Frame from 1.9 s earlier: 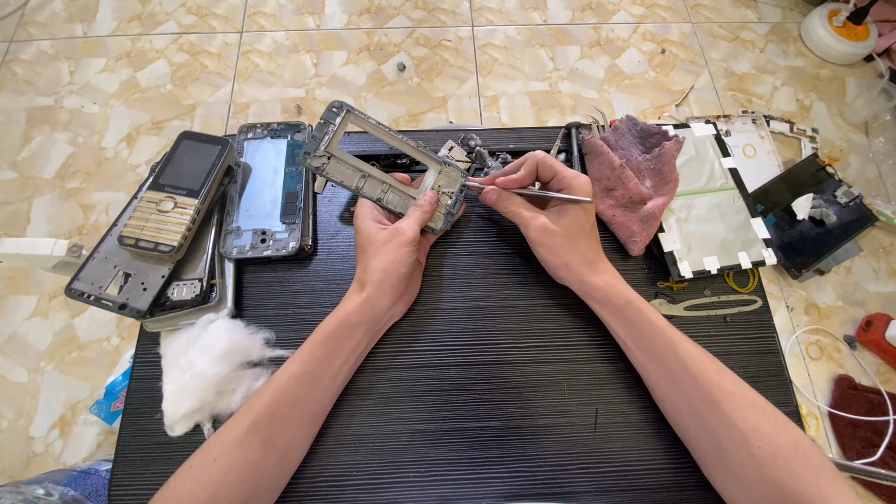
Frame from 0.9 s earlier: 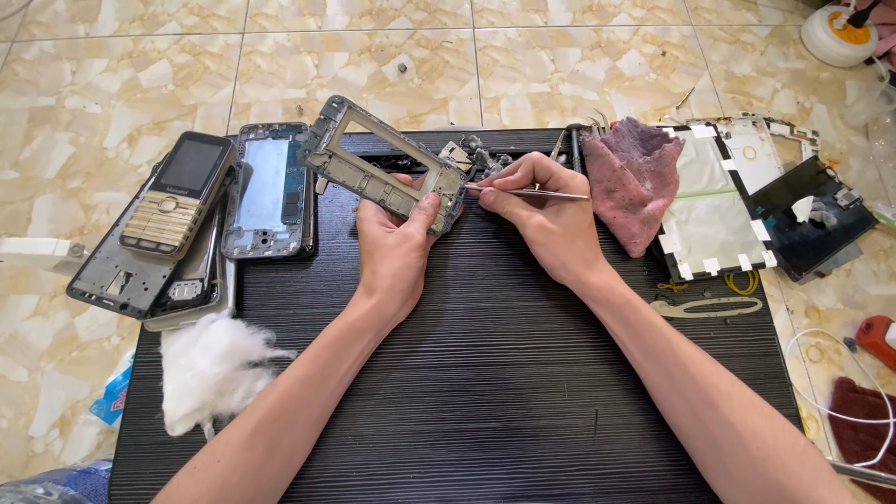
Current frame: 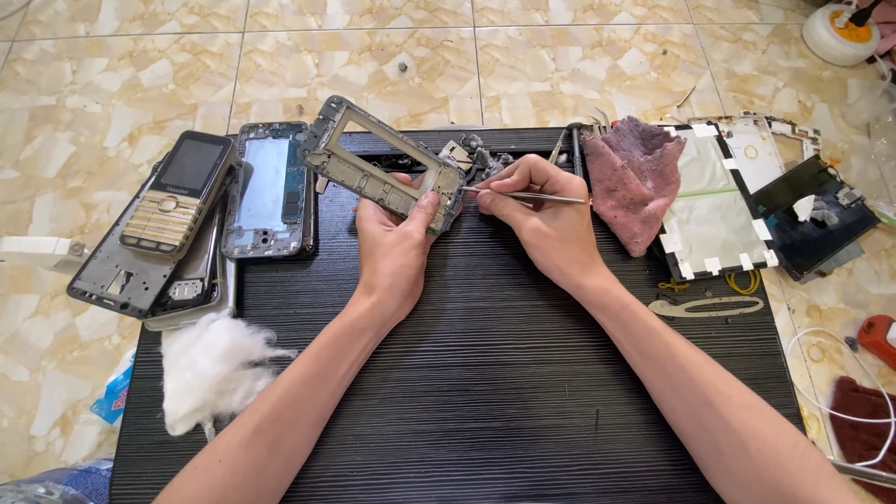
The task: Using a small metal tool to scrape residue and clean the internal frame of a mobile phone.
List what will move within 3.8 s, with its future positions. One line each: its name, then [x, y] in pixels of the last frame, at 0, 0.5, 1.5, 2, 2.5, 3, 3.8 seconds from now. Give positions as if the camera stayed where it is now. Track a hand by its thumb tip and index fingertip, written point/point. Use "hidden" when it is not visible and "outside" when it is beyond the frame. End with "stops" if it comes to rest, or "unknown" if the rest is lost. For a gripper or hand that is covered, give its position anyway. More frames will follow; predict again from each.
gray phone internal frame: [384, 165] [384, 164] [385, 165] [387, 161] [390, 158] [396, 155] [397, 152]

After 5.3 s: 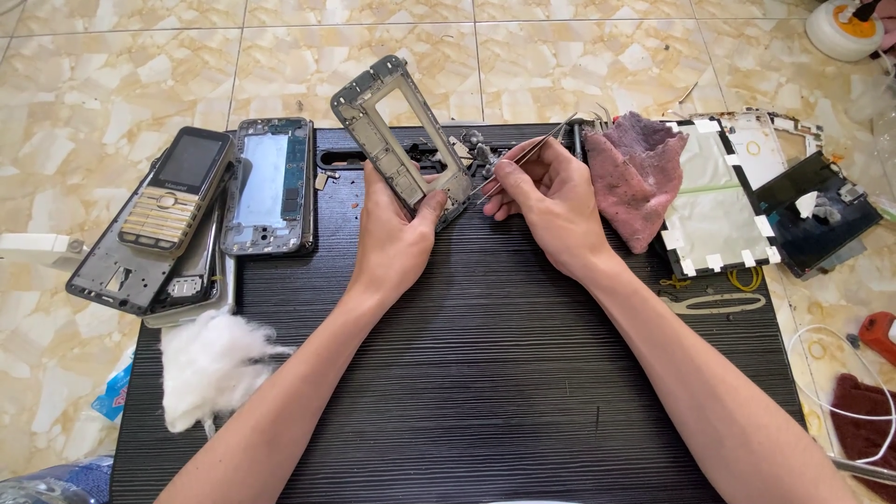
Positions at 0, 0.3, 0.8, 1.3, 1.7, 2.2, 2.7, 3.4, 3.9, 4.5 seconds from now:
gray phone internal frame: [402, 141] [403, 141] [406, 141] [400, 144] [388, 151] stops
straight metal tweezers: [521, 158] [521, 159] [519, 162] [527, 160] [532, 167] [533, 171] [533, 173] [533, 170] [528, 190] [528, 190]
right hand: [500, 162]/[503, 161] [505, 161]/[508, 160] [496, 172]/[500, 167] [506, 165]/[510, 164] [499, 168]/[509, 169] [498, 172]/[511, 170] [496, 175]/[509, 175] [496, 173]/[516, 172] [482, 186]/[505, 191] [482, 187]/[502, 195]

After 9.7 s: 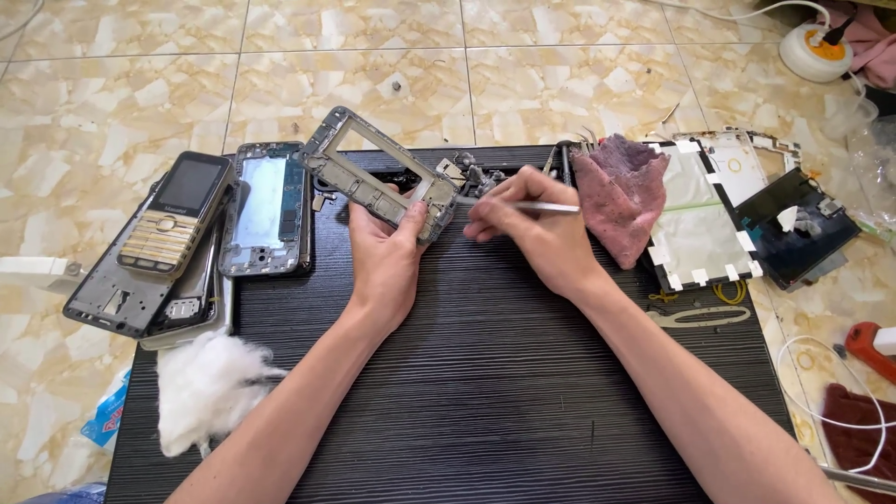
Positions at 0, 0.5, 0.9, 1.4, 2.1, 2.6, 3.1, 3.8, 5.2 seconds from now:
straight metal tweezers: [519, 204] [522, 203] [514, 214] [517, 210] [517, 212] [513, 217] [506, 223] [513, 216] [524, 182]
left hand: [413, 214]/[391, 200] [417, 211]/[395, 200] [420, 205]/[396, 194] [408, 217]/[388, 206] [409, 210]/[385, 198] [415, 206]/[391, 194] [426, 212]/[396, 189] [421, 213]/[397, 191] [429, 210]/[407, 189]
right hand: [477, 205]/[492, 216] [480, 201]/[494, 211] [473, 213]/[488, 220] [475, 204]/[490, 214] [476, 206]/[491, 218] [468, 214]/[485, 224] [468, 220]/[484, 227] [473, 217]/[484, 223] [493, 188]/[495, 188]

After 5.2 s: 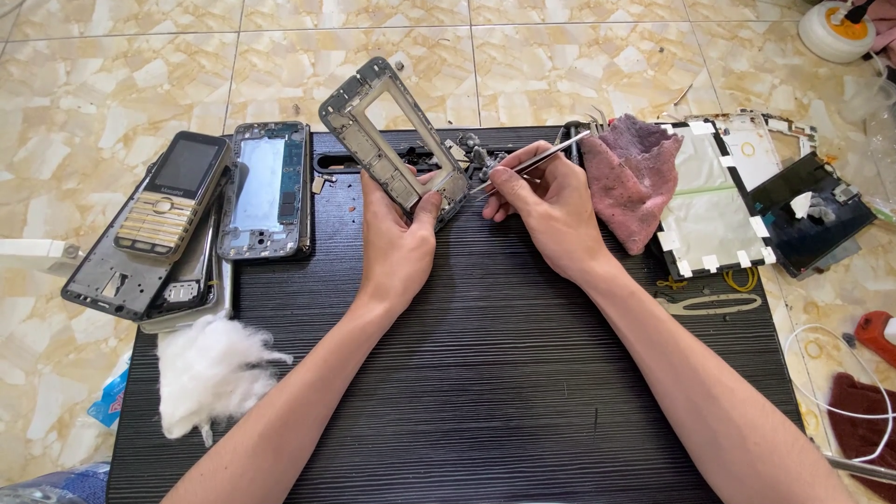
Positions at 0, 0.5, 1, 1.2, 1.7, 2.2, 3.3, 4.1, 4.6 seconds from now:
gray phone internal frame: [395, 143] [399, 141] [403, 141] [404, 142] [407, 139] stops
straight metal tweezers: [531, 162] [529, 161] [523, 165] [520, 168] [525, 193] [513, 209] [514, 212] stops
left hand: [431, 192]/[409, 170] [438, 197]/[417, 173] [438, 198]/[419, 176] [436, 200]/[417, 177] [437, 195]/[420, 172] stops
right hand: [497, 169]/[500, 169] [497, 167]/[499, 171] [487, 176]/[489, 177] [481, 184]/[486, 184] [473, 192]/[489, 196] [467, 199]/[485, 212] [473, 202]/[482, 215] stops

